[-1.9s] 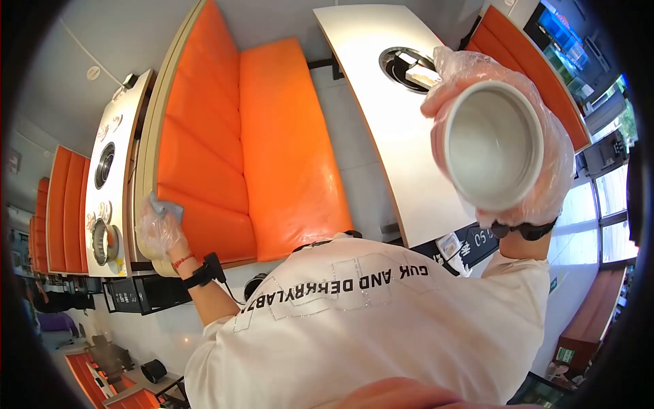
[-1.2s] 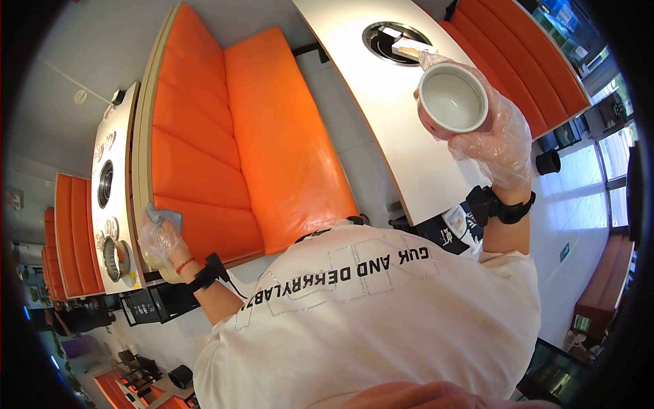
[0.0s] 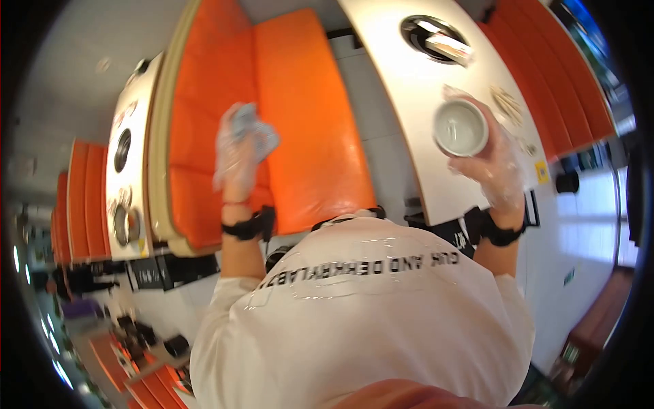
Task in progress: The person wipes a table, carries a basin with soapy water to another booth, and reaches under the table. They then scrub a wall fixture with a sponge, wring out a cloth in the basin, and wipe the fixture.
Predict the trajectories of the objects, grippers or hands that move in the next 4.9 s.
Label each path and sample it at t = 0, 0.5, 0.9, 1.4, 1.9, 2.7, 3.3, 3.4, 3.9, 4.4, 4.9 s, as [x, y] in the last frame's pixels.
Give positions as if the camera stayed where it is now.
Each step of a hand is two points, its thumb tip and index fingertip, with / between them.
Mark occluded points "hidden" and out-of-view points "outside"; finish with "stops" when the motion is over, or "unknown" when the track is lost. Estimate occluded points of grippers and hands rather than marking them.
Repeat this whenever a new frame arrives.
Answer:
pink cup with white interior: [460, 129] [474, 164] [501, 166] [518, 167] [524, 179] [524, 186] [522, 201] [523, 200] [540, 201] [566, 278] [573, 328]
silver-gray sponge: [255, 131] [356, 101] [409, 103] [452, 170] [469, 126] [447, 124] [435, 143] [436, 159] [401, 158] [307, 165] [317, 162]
left hand: [252, 118]/[244, 107] [363, 107]/[366, 106] [412, 102]/[408, 101] [451, 166]/[446, 165] [464, 128]/[470, 125] [447, 123]/[443, 122] [430, 149]/[435, 143] [428, 164]/[433, 160] [401, 158]/[404, 160] [312, 163]/[312, 159] [312, 167]/[313, 163]
right hand: [450, 163]/[455, 102] [466, 185]/[474, 151] [496, 180]/[499, 157] [513, 174]/[515, 159] [521, 181]/[523, 175] [517, 192]/[524, 178] [513, 208]/[523, 190] [514, 208]/[524, 189] [529, 208]/[545, 186] [559, 235]/[588, 181] [569, 275]/[617, 196]

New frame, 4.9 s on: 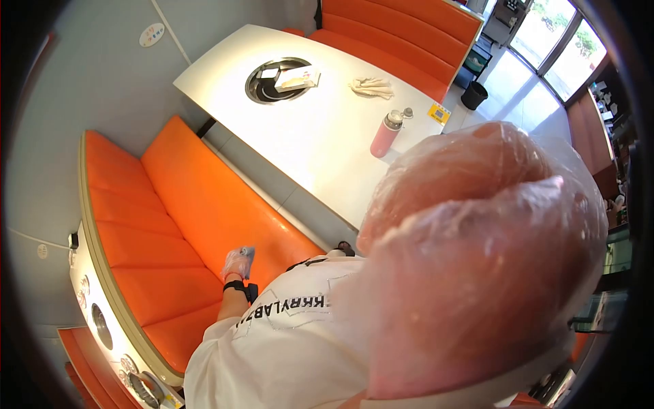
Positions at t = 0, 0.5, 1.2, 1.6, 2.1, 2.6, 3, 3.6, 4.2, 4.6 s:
pink cup with white interior: [460, 337] [469, 370] [536, 383] [514, 242] [441, 119] [432, 129] [438, 138] [411, 120] [402, 134] [380, 156]
pink thermos: [386, 134] [386, 134] [386, 134] [386, 134] [386, 134] [386, 134] [387, 131] [388, 127] [377, 144] [352, 164]
silver-gray sponge: [246, 257] [244, 259] [243, 257] [250, 255] [262, 227] [366, 151] [385, 147] [386, 143] [376, 160] [357, 184]
left hand: [245, 263]/[244, 259] [244, 261]/[244, 258] [246, 253]/[246, 251] [253, 249]/[252, 249] [266, 218]/[269, 227] [380, 144]/[361, 124] [403, 136]/[382, 113] [404, 130]/[387, 111] [394, 142]/[374, 124] [373, 162]/[354, 146]
right hand: [435, 272]/[446, 142] [468, 342]/[530, 146] unknown

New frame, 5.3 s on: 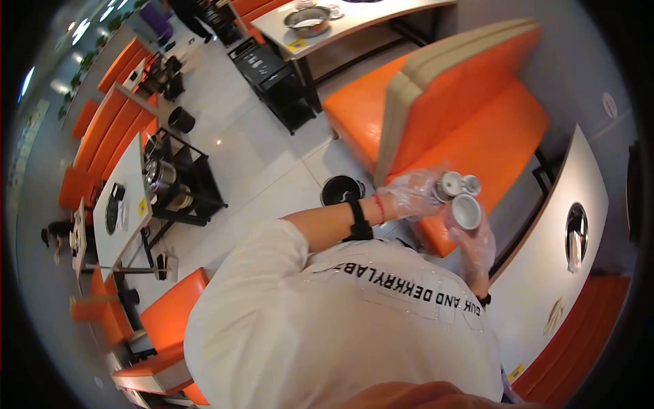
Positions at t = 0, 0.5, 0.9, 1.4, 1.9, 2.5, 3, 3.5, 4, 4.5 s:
pink cup with white interior: [465, 213] [296, 154] [247, 125] [221, 73] [248, 24] [273, 1] [278, 1] [292, 4] [297, 9] [295, 14]
pink thermos: [445, 188] [275, 154] [233, 130] [218, 79] [242, 29] [270, 6] [275, 4] [278, 7] stops
silver-gray sponge: [418, 253] [270, 188] [232, 150] [205, 96] [235, 36] [264, 11] [268, 9] [270, 12] [259, 22] [265, 20]
left hand: [448, 206]/[446, 168] [287, 164]/[269, 140] [241, 130]/[228, 119] [214, 80]/[211, 69] [244, 27]/[240, 21] [270, 4]/[264, 0] [274, 2]/outside [275, 6]/[269, 1] [263, 17]/[255, 17] [267, 13]/[265, 16]
right hand: [450, 232]/[466, 201] [281, 164]/[283, 141] [235, 126]/[237, 113] [202, 74]/[211, 65] [238, 19]/[243, 17] outside outside [283, 1]/outside [295, 4]/[296, 3] [294, 6]/[296, 6]

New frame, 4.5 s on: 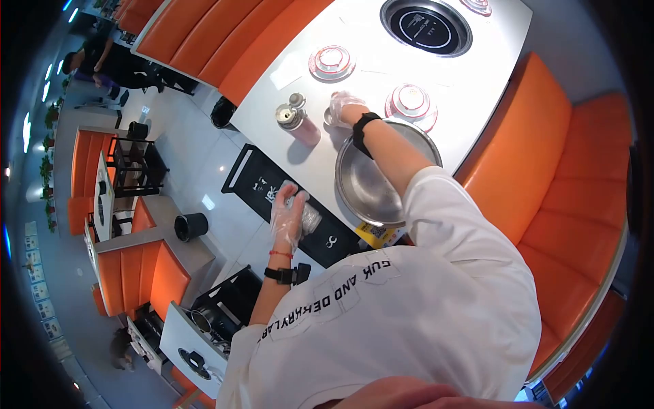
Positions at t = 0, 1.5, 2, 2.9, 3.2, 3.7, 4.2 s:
silver-gray sponge: [308, 219] [501, 205] [477, 120] [526, 113] [521, 66] [534, 50] [534, 61]
stainless steel basin: [388, 172] [391, 175] [391, 171] [441, 102] [470, 70] [496, 50] [498, 34]
left hand: [303, 195]/[292, 187] [366, 210]/[371, 211] [371, 210]/[371, 211] [417, 142]/[416, 143] [452, 99]/[451, 104] [485, 60]/[486, 66] [494, 39]/[483, 51]
right hand: [336, 113]/[336, 105] [512, 205]/[509, 196] [484, 115]/[481, 113] [533, 111]/[530, 108] [526, 60]/[522, 61] [538, 46]/[543, 50] [538, 53]/[543, 62]

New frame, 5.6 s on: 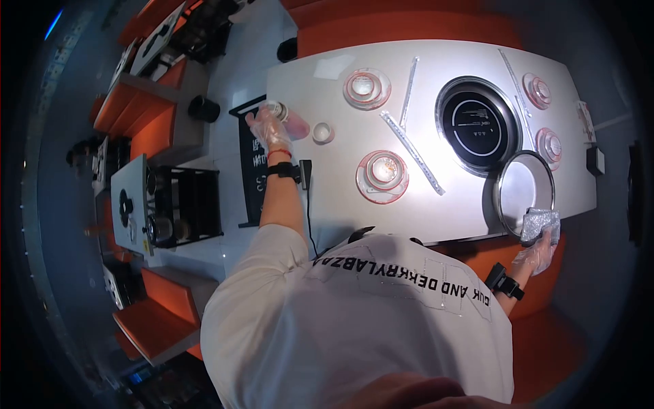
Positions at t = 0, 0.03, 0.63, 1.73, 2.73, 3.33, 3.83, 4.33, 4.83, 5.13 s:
silver-gray sponge: [540, 226] [540, 227] [539, 235] [575, 220] [587, 201] [581, 179] [579, 153] [578, 153] [573, 143] [572, 156]
stainless steel basin: [524, 195] [524, 195] [524, 195] [528, 191] [570, 191] [571, 182] [566, 177] [567, 175] [564, 176] [561, 176]
black square napkin holder: [595, 161] [595, 161] [595, 161] [595, 161] [595, 161] [585, 153] [569, 131] stops
white printed cardboard box: [586, 122] [586, 122] [586, 122] [586, 122] [586, 122] [586, 122] [585, 125] [577, 122] [566, 102] [566, 102]
left hand: [264, 105]/[251, 111] [264, 106]/[254, 109] [275, 108]/[270, 100] [509, 188]/[502, 196] [559, 186]/[554, 189] [561, 181]/[557, 183] [556, 178]/[553, 183] [557, 176]/[555, 182] [554, 178]/[550, 183] [550, 177]/[547, 182]
right hand: [551, 226]/[549, 231] [551, 227]/[550, 230] [547, 240]/[550, 246] [584, 218]/[582, 224] [592, 200]/[592, 200] [586, 168]/[584, 159] [582, 141]/[582, 138] [581, 141]/[582, 134] [576, 134]/[574, 126] [577, 149]/[578, 140]

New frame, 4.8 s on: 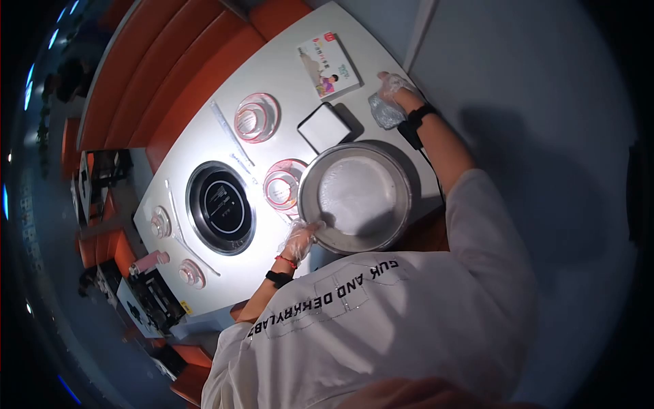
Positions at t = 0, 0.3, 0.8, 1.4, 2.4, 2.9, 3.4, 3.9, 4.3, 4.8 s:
silver-gray sponge: [386, 108] [408, 119] [408, 144] [386, 187] [386, 212] [398, 213] [398, 213] hidden hidden hidden
stainless steel basin: [355, 198] [353, 198] [364, 196] [363, 193] [370, 195] stops
left hand: [319, 223]/[324, 227] [316, 223]/[322, 226] [327, 218]/[333, 219] [327, 221]/[334, 223] [318, 250]/[323, 237] [334, 246]/[337, 242] [350, 264]/[349, 253] [393, 265]/[390, 253] [390, 255]/[382, 241] [403, 252]/[399, 239]
right hand: [384, 91]/[379, 78] [411, 104]/[411, 84] [414, 147]/[415, 129] [389, 193]/[388, 177] [393, 226]/[404, 210] [454, 267]/[458, 265] [445, 230]/[446, 223] [454, 245]/[455, 240] stops

